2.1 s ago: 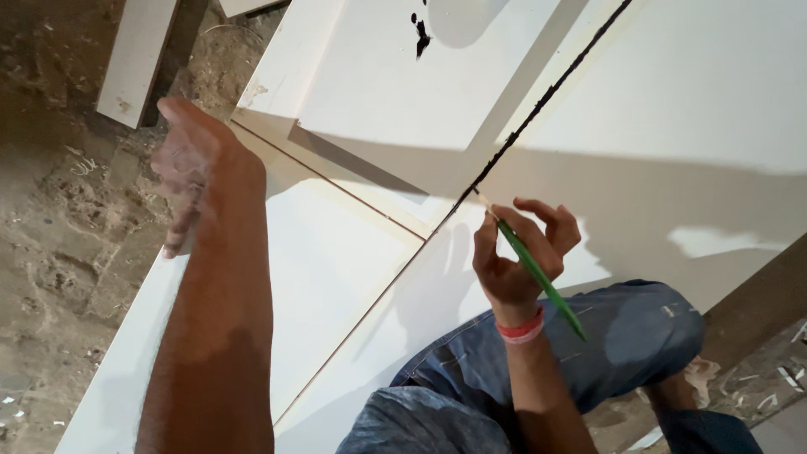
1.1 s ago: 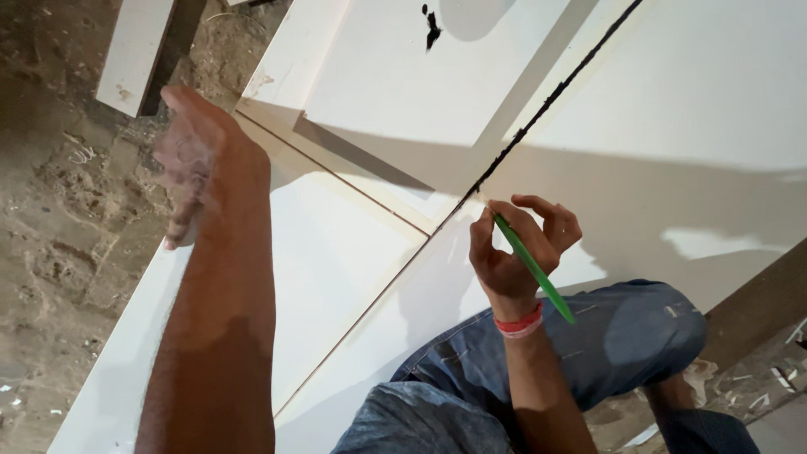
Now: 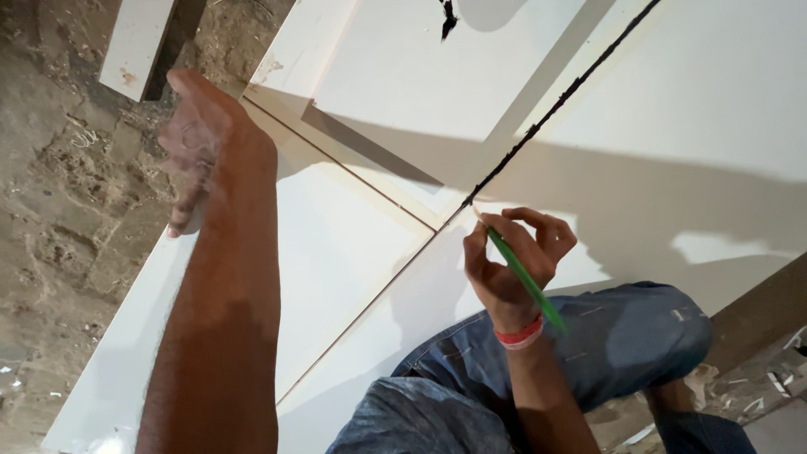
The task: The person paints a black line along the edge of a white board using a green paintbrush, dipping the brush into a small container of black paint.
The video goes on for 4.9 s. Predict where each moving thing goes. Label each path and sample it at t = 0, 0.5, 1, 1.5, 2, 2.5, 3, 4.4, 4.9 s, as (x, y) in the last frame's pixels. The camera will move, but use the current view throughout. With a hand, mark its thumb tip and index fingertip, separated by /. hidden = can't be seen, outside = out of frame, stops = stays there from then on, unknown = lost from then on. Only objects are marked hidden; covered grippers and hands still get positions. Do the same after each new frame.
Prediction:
green paintbrush: (518, 267) (499, 272) (516, 262) (553, 241) (528, 259) (546, 240) (555, 230) (591, 215) (553, 246)
left hand: (195, 66)/(202, 117) (211, 79)/(201, 115) (192, 70)/(226, 115) (188, 66)/(224, 110) (187, 65)/(224, 111) (183, 74)/(223, 119) (174, 70)/(213, 122) (176, 64)/(186, 114) (179, 68)/(180, 115)
right hand: (479, 222)/(483, 221) (466, 222)/(468, 222) (475, 223)/(479, 218) (497, 206)/(499, 201) (484, 215)/(486, 211) (496, 198)/(500, 195) (485, 208)/(493, 202) (520, 183)/(525, 174) (498, 206)/(499, 198)

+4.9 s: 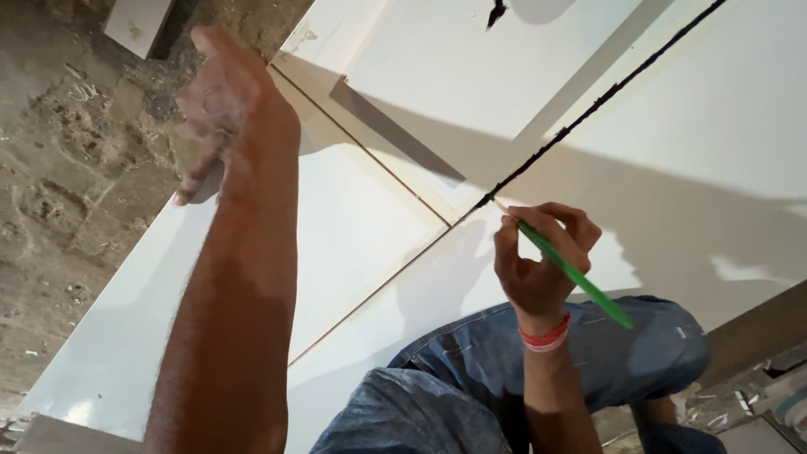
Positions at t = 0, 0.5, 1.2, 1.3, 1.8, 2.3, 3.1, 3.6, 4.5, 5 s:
green paintbrush: (561, 262) (595, 241) (716, 379) outside outside hidden hidden outside outside outside
left hand: (213, 26)/(195, 77) (224, 27)/(197, 75) (241, 28)/(189, 48) (265, 28)/(205, 38) unknown
right hand: (511, 218)/(513, 211) (548, 195)/(554, 188) (677, 295)/(691, 285) outside unknown

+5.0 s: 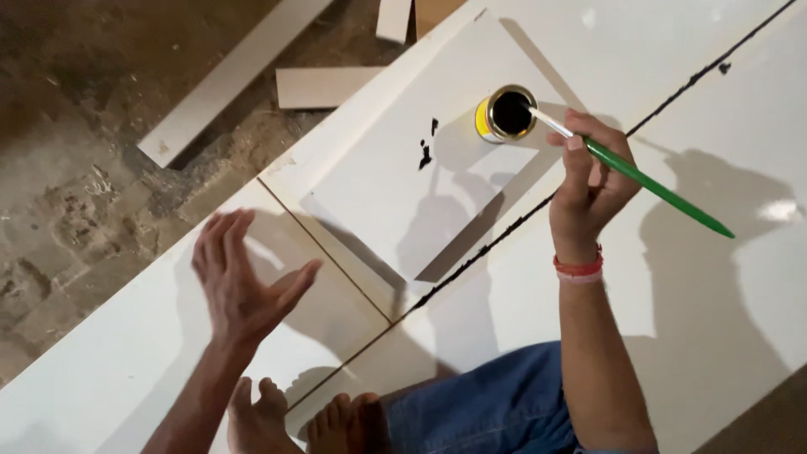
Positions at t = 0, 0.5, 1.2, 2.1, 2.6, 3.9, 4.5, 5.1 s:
green paintbrush: (628, 170) (622, 172) (641, 169) (514, 193) (333, 231) (317, 232) (325, 234) (326, 234)
left hand: (315, 266)/(249, 212) (421, 278)/(364, 168) (387, 257)/(303, 167) (223, 234)/(180, 222) (221, 237)/(187, 226) (240, 249)/(192, 231) (242, 245)/(197, 231) (234, 247)/(188, 236)
right hand: (579, 137)/(577, 126) (561, 140)/(556, 134) (576, 140)/(568, 133) (484, 168)/(477, 162) (294, 210)/(280, 198) (272, 210)/(269, 199) (277, 213)/(273, 202) (279, 214)/(270, 207)

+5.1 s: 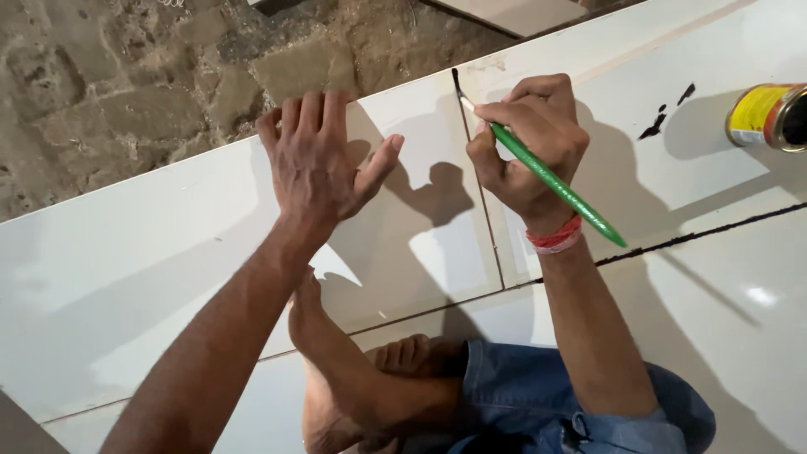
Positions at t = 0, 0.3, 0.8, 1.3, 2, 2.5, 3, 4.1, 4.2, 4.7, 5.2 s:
green paintbrush: (538, 168) (544, 168) (539, 170) (547, 174) (502, 190) (515, 193) (549, 180) (531, 189) (511, 198) (500, 205) (499, 206)
left hand: (399, 139)/(345, 104) (399, 142)/(344, 110) (399, 142)/(343, 111) (400, 142)/(346, 112) (402, 144)/(348, 114) (401, 145)/(347, 114) (399, 147)/(346, 117) stops
right hand: (487, 120)/(482, 106) (486, 124)/(484, 111) (486, 126)/(484, 110) (490, 130)/(486, 119) (469, 134)/(473, 124) (477, 138)/(478, 131) (490, 138)/(487, 122) (479, 138)/(480, 129) (472, 139)/(475, 131) (464, 146)/(467, 137) (464, 147)/(464, 140)

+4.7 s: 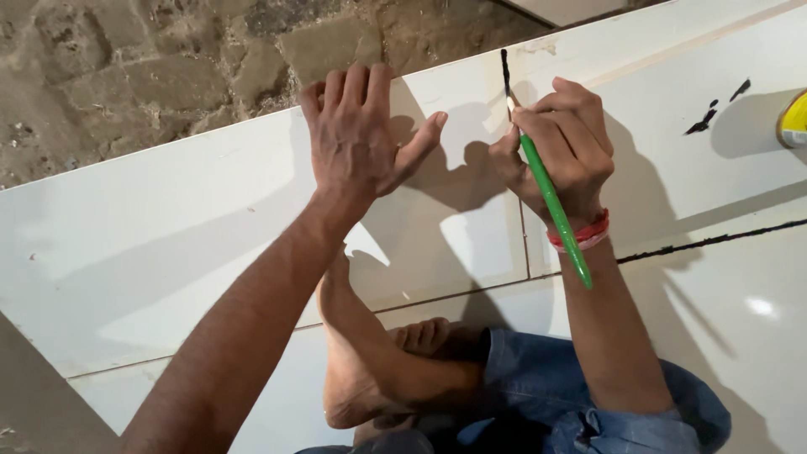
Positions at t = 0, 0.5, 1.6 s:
green paintbrush: (546, 187) (544, 187) (618, 172)
right hand: (514, 119)/(518, 109) (514, 120)/(515, 111) (557, 133)/(557, 117)

